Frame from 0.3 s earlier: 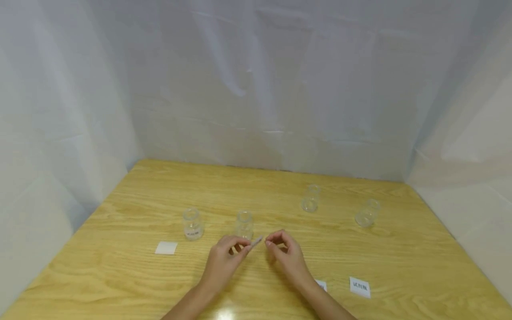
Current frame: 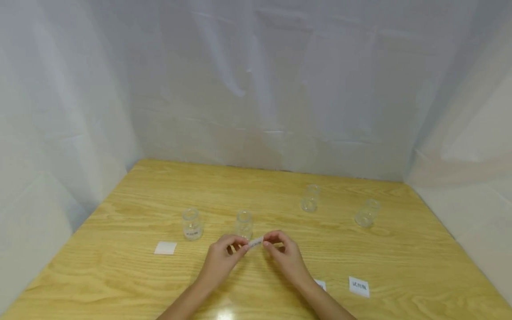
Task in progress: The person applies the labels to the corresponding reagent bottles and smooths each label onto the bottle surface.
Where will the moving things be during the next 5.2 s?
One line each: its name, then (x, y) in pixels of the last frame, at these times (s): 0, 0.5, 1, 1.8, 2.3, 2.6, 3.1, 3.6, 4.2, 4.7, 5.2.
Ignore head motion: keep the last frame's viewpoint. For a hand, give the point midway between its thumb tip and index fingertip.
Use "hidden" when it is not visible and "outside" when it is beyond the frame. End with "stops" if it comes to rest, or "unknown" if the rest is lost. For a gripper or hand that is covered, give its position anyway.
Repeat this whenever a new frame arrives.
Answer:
white printed label: (255, 242) (252, 243) (245, 239) (244, 236) stops
left hand: (243, 244) (240, 241) (231, 229) (231, 227) (231, 227) (231, 227) (231, 226) (231, 225) (230, 224) (235, 224) (234, 223)
right hand: (257, 237) (254, 240) (247, 235) (246, 234) (246, 234) (246, 233) (246, 233) (246, 232) (245, 230) (240, 223) (241, 225)

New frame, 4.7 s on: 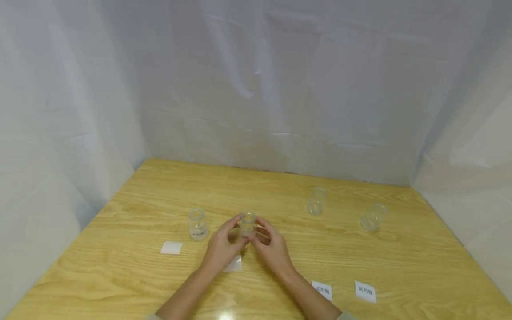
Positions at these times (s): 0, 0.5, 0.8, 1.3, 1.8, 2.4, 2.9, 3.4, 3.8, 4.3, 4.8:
left hand: (240, 225) (240, 224) (238, 224) (237, 222) (237, 223) (239, 227) (238, 225) (237, 225) (237, 224) (236, 223) (242, 210)
right hand: (246, 224) (247, 226) (248, 226) (249, 226) (248, 226) (245, 229) (248, 227) (249, 227) (249, 227) (251, 225) (275, 214)

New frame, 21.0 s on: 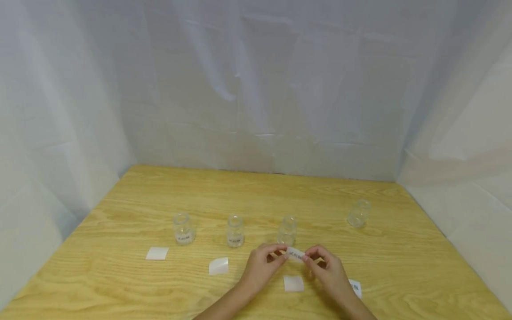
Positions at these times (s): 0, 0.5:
right hand: (295, 253) (289, 244)

